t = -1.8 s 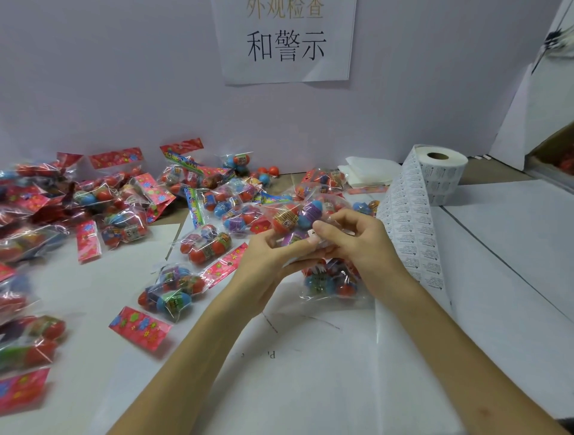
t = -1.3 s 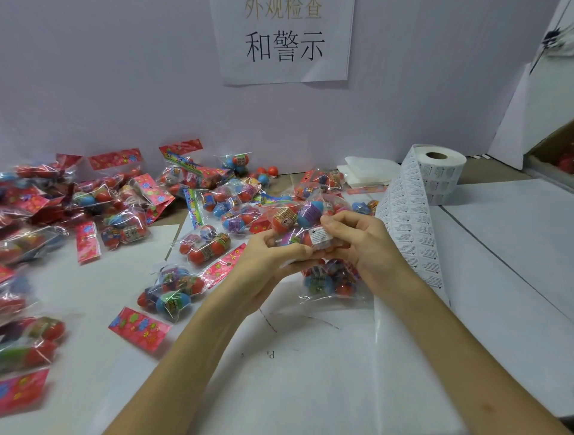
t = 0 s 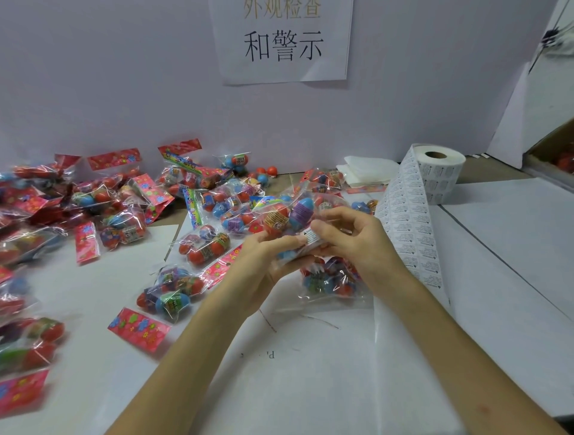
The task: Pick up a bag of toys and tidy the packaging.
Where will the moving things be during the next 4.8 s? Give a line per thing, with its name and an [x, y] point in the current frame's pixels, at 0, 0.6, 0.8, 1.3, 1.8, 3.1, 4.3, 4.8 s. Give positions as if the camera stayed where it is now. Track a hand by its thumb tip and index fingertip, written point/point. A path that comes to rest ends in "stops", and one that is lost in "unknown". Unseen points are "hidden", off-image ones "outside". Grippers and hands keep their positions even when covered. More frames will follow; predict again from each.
clear bag of red, blue and purple toy eggs: [292, 224] [297, 225] [296, 224] [295, 224] [295, 223] [311, 243] [329, 240] [416, 186]
left hand: [306, 237]/[309, 229] [299, 230]/[303, 227] [298, 231]/[304, 230] [295, 227]/[300, 225] [298, 224]/[306, 224] [309, 233]/[314, 227] [315, 263]/[346, 240] unknown
right hand: [314, 218]/[312, 219] [305, 229]/[308, 223] [312, 227]/[308, 228] [301, 247]/[304, 220] [319, 216]/[307, 217] [320, 221]/[315, 207] [334, 211]/[322, 203] [439, 176]/[429, 171]

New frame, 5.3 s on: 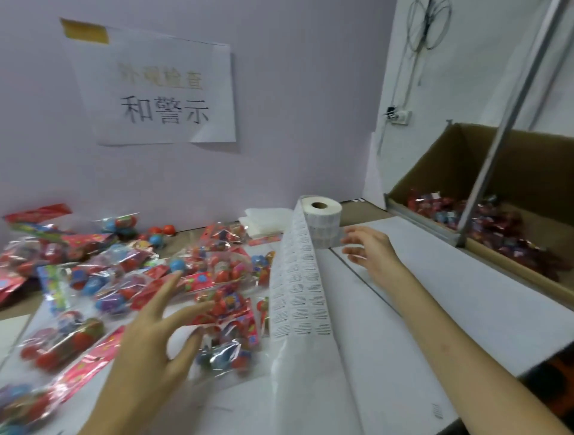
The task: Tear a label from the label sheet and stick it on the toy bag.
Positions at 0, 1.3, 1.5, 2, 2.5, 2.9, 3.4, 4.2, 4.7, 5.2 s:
clear bag of red and pink toy eggs: [224, 267] [201, 293] [195, 335] [176, 336] [179, 334] [189, 332] [163, 301] [184, 315] [132, 322] [112, 348]
white label roll with trailing sheet: [298, 283] [298, 283] [298, 283] [298, 283] [298, 283] [298, 283] [298, 283] [298, 283] [297, 282] [264, 288]
left hand: [205, 336]/[215, 305] [156, 285]/[179, 286] [188, 292]/[200, 299] [172, 297]/[181, 306] [167, 295]/[182, 295] [171, 295]/[186, 294] [187, 304]/[178, 283] [195, 320]/[196, 302] [158, 317]/[105, 286] [209, 315]/[209, 310]
right hand: [355, 236]/[348, 232] [224, 270]/[212, 271] [208, 294]/[201, 296] [189, 294]/[188, 298] [191, 304]/[189, 300] [196, 300]/[194, 293] [216, 266]/[196, 272] [208, 282]/[202, 292] [297, 257]/[311, 252] [276, 260]/[270, 255]

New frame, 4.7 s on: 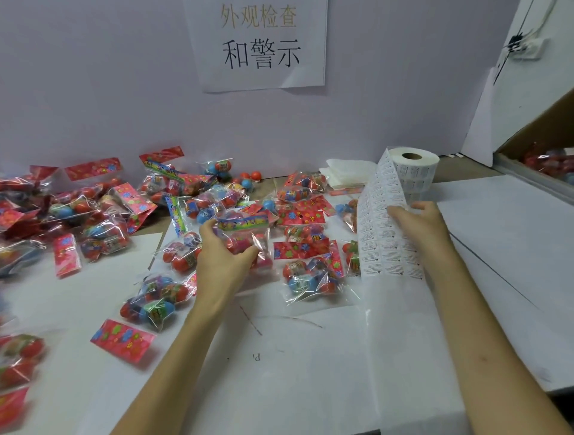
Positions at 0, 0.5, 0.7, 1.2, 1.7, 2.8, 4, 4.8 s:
white label roll with trailing sheet: [387, 230] [356, 229] [339, 228] [325, 228] [319, 232] [356, 237] [357, 208] [357, 208]
small white printed label: hidden hidden hidden [307, 228] [306, 230] [351, 192] [285, 213] [299, 239]
left hand: [259, 245]/[218, 215] [305, 246]/[305, 242] [316, 251]/[303, 229] [299, 267]/[290, 219] [297, 268]/[296, 221] [339, 277]/[353, 269] [292, 226]/[300, 227] [294, 243]/[297, 239]
right hand: [388, 206]/[402, 203] [367, 206]/[359, 201] [349, 210]/[338, 206] [322, 215]/[355, 176] [305, 239]/[312, 226] [350, 189]/[357, 190] [325, 236]/[298, 196] [302, 238]/[303, 230]

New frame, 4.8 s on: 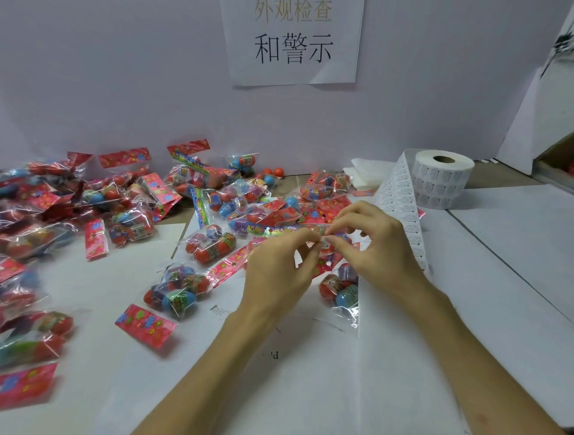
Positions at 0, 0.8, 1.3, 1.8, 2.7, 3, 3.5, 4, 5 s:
clear bag of red and pink toy eggs: [260, 240] [268, 253] [269, 250] [257, 219] [262, 216] [261, 216] [260, 214] [260, 215] [287, 216]
small white printed label: [323, 239] [331, 220] [332, 219] [339, 215] [301, 216] [294, 221] [295, 217] [293, 217] [312, 237]
left hand: [317, 242]/[321, 238] [259, 235]/[245, 230] [274, 247]/[254, 219] [261, 237]/[250, 217] [272, 214]/[270, 207] [278, 213]/[274, 208] [284, 217]/[278, 205] [285, 221]/[276, 208] [305, 238]/[291, 207]
right hand: [327, 238]/[327, 229] [336, 225]/[335, 221] [337, 223]/[334, 215] [345, 219]/[341, 214] [332, 226]/[302, 222] [324, 232]/[292, 228] [327, 230]/[294, 224] [329, 226]/[294, 223] [312, 234]/[316, 210]

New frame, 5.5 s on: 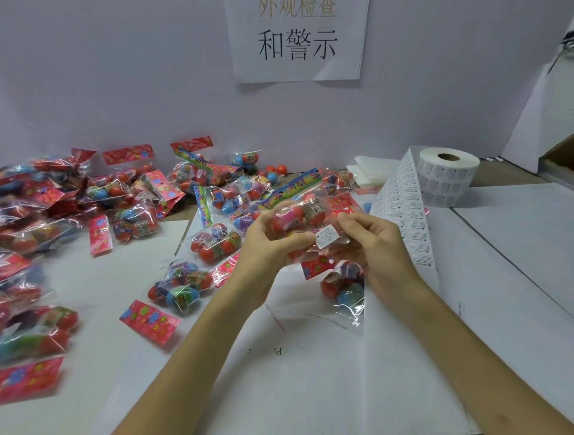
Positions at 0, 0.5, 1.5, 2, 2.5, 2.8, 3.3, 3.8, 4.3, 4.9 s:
left hand: [315, 241]/[297, 208] [311, 235]/[296, 218] [308, 233]/[294, 216] [310, 234]/[294, 217] [315, 235]/[297, 210] [317, 237]/[297, 209] [319, 237]/[298, 209] [318, 237]/[299, 211] [316, 238]/[297, 213] [327, 242]/[298, 214]
right hand: [336, 216]/[326, 225] [330, 222]/[321, 223] [321, 230]/[318, 215] [334, 236]/[319, 221] [330, 235]/[327, 234] [332, 238]/[328, 235] [337, 236]/[331, 238] [330, 240]/[329, 236] [331, 237]/[328, 235] [320, 236]/[321, 226]

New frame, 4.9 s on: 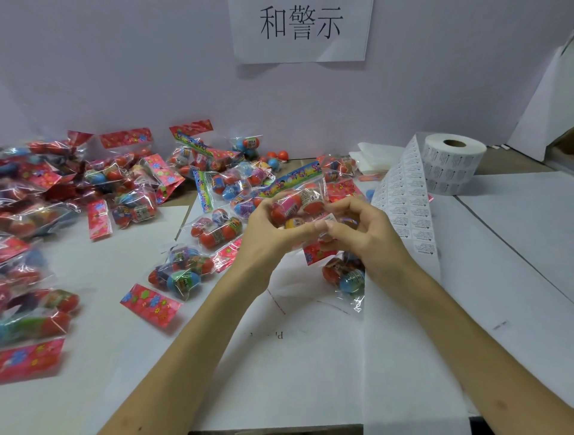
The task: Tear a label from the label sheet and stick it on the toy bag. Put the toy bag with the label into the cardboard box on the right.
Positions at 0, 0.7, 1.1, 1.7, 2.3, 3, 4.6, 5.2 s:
clear bag of red and pink toy eggs: [300, 206] [307, 209] [329, 235] [315, 203] [323, 198] [328, 199] hidden hidden
small white printed label: [326, 222] [330, 231] [343, 265] [320, 225] [329, 219] [305, 213] hidden hidden
left hand: [329, 227]/[300, 199] [326, 235]/[303, 206] [337, 267]/[327, 225] [320, 221]/[303, 202] [326, 234]/[312, 203] [305, 211]/[301, 196] [301, 216]/[309, 209] [307, 217]/[304, 205]
right hand: [322, 221]/[323, 211] [331, 207]/[327, 213] [331, 212]/[329, 213] [320, 215]/[327, 206] [334, 213]/[334, 195] [350, 211]/[349, 203] [405, 178]/[399, 172] [302, 198]/[317, 171]

